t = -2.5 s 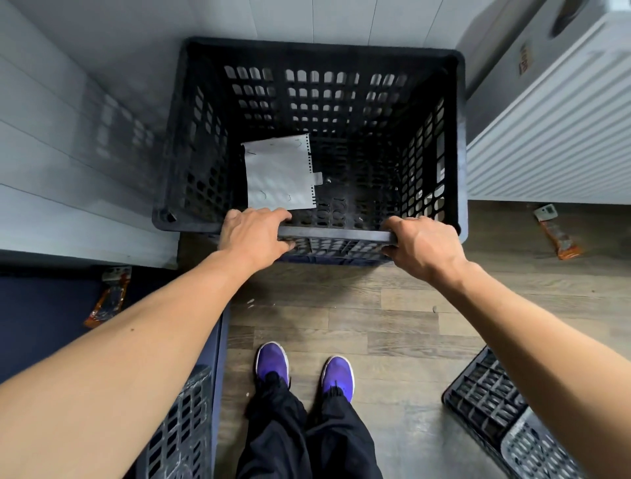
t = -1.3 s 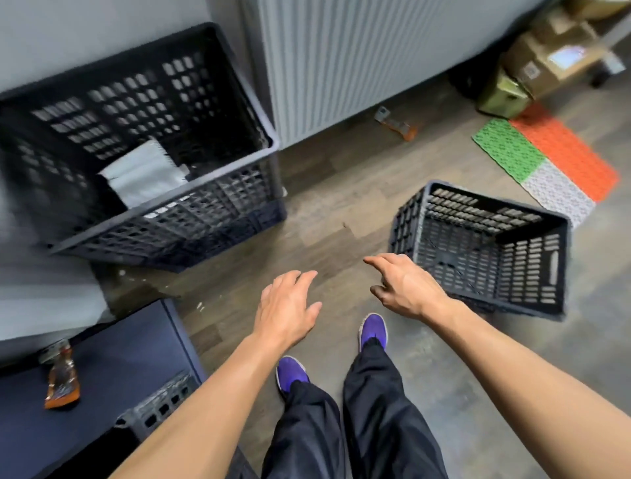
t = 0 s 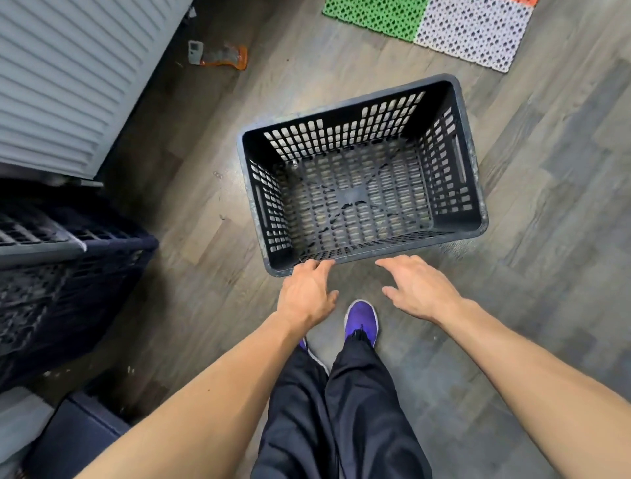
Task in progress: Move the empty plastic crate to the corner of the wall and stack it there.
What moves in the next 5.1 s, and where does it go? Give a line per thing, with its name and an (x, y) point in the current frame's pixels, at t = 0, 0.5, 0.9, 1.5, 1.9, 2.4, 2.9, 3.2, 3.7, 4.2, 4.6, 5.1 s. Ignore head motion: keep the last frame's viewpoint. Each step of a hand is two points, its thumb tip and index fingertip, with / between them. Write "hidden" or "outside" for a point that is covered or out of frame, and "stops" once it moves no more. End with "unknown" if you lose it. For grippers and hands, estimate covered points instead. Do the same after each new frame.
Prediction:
empty black crate with rounded rim: (360, 183) (360, 183) (354, 181) (348, 174) (338, 215) (295, 247) (158, 231) (47, 240) outside outside outside outside
left hand: (335, 290)/(330, 258) (332, 276)/(327, 253) (366, 252)/(365, 246) (331, 243)/(338, 239) (321, 255)/(320, 248) (208, 338)/(220, 321) outside unknown
right hand: (385, 285)/(379, 256) (377, 266)/(372, 244) (397, 253)/(390, 236) (380, 244)/(381, 241) (350, 257)/(369, 248) (267, 332)/(311, 296) outside unknown

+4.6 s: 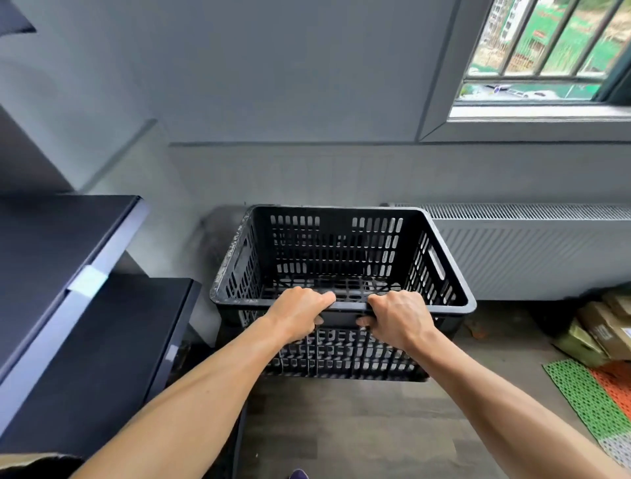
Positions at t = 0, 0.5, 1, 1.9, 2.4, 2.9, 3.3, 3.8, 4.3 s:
empty black crate with rounded rim: (340, 282) (322, 252) (322, 219) (312, 212) (309, 215) stops
left hand: (317, 311)/(322, 305) (298, 283)/(306, 275) (305, 248)/(309, 241) (289, 242)/(300, 239) (300, 250)/(299, 245) (299, 252)/(293, 251) (300, 252)/(292, 250) (291, 246)/(284, 245) (275, 250)/(268, 248)
right hand: (357, 314)/(377, 308) (337, 279)/(351, 272) (336, 241)/(348, 237) (329, 252)/(341, 247) (323, 249)/(334, 248) (326, 253)/(332, 252) (341, 251)/(356, 253) (332, 249)/(351, 248) (335, 258)/(345, 251)

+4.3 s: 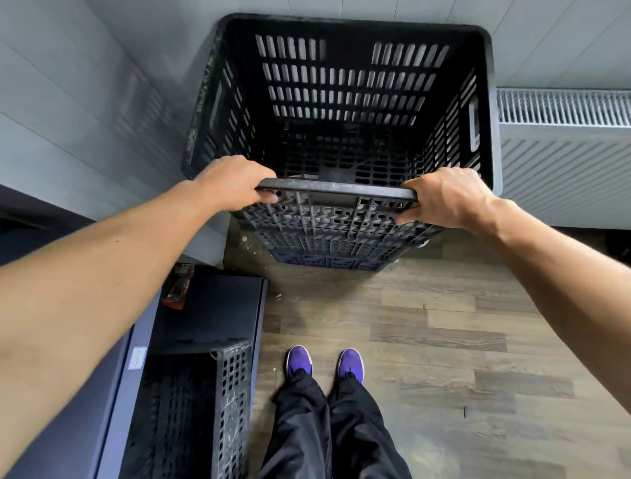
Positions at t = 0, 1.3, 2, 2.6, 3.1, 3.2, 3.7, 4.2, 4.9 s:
empty black crate with rounded rim: (343, 133) (332, 124) (326, 128) (330, 130) (332, 132) (329, 133) (333, 132) (331, 129) (327, 128)
left hand: (282, 198)/(270, 190) (264, 190)/(252, 171) (266, 191)/(250, 175) (270, 191)/(253, 177) (269, 195)/(252, 182) (268, 196)/(250, 182) (272, 192)/(253, 180) (273, 194)/(261, 182) (266, 193)/(265, 181)
right hand: (390, 218)/(408, 201) (363, 193)/(383, 188) (357, 201)/(382, 193) (365, 200)/(392, 191) (366, 204)/(387, 195) (363, 206)/(385, 199) (362, 204)/(388, 199) (358, 203)/(385, 202) (355, 206)/(386, 205)

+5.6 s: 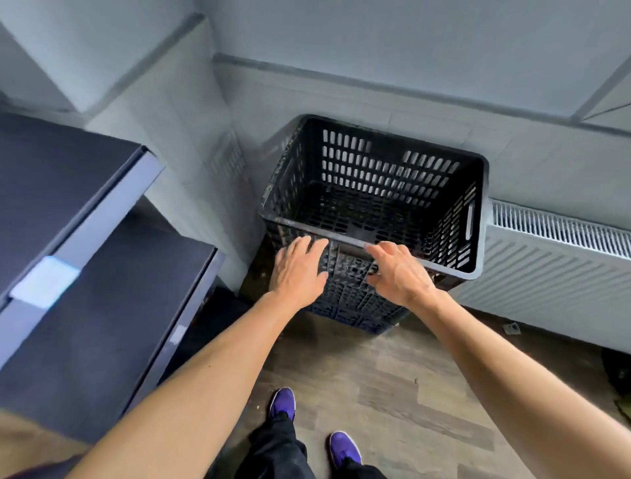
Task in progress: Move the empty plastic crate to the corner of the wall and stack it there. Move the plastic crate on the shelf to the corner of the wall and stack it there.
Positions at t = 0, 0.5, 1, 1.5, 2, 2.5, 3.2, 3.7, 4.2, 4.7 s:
black crate with round emblem: (179, 428) (179, 428) (179, 428) (179, 428) (179, 428) (164, 429) (225, 462) (286, 444) (362, 423) (396, 378)
left hand: (326, 270)/(323, 237) (263, 405)/(245, 376) outside outside outside outside outside outside outside outside
right hand: (368, 277)/(367, 243) (304, 371)/(285, 343) (244, 465)/(220, 446) outside/(228, 468) (214, 439)/(188, 430) (214, 445)/(206, 427) outside/(260, 469) outside outside outside

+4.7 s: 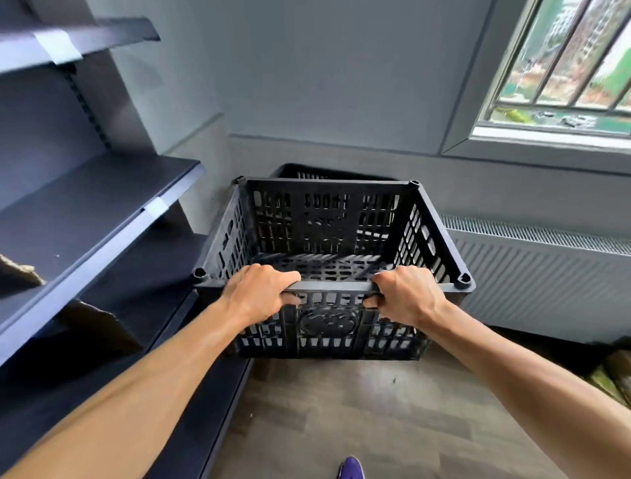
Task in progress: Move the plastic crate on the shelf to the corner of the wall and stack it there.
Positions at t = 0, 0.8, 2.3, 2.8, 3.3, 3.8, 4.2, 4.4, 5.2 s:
black crate with round emblem: (330, 265) (339, 164) (321, 115) (319, 118) (314, 122) (313, 119) (311, 121) (313, 124) (308, 126)
left hand: (304, 294)/(296, 274) (310, 206)/(295, 192) (310, 152)/(305, 142) (311, 154)/(303, 149) (307, 156)/(305, 150) (308, 156)/(302, 153) (305, 158)/(299, 156) (306, 156)/(303, 151) (302, 157)/(301, 147)
right hand: (363, 293)/(379, 289) (367, 201)/(380, 199) (345, 152)/(360, 150) (345, 161)/(365, 157) (340, 163)/(361, 160) (342, 163)/(362, 159) (339, 166)/(360, 163) (339, 165)/(359, 162) (333, 165)/(352, 162)

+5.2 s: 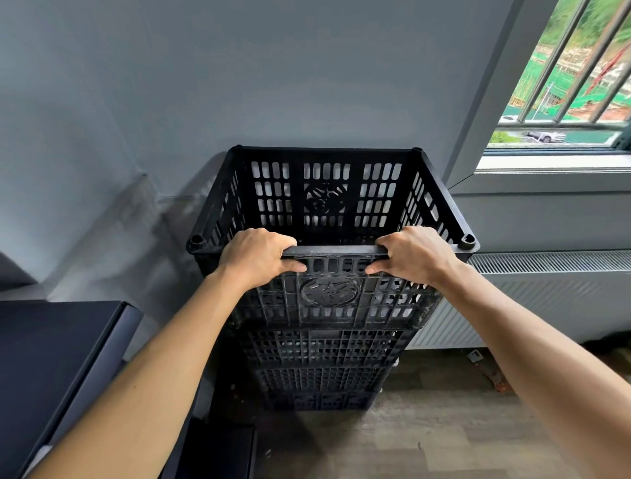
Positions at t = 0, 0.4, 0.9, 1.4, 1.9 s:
left hand: (310, 264)/(298, 239) (311, 263)/(299, 244) (314, 259)/(299, 242) (311, 264)/(287, 252) (306, 263)/(293, 244)

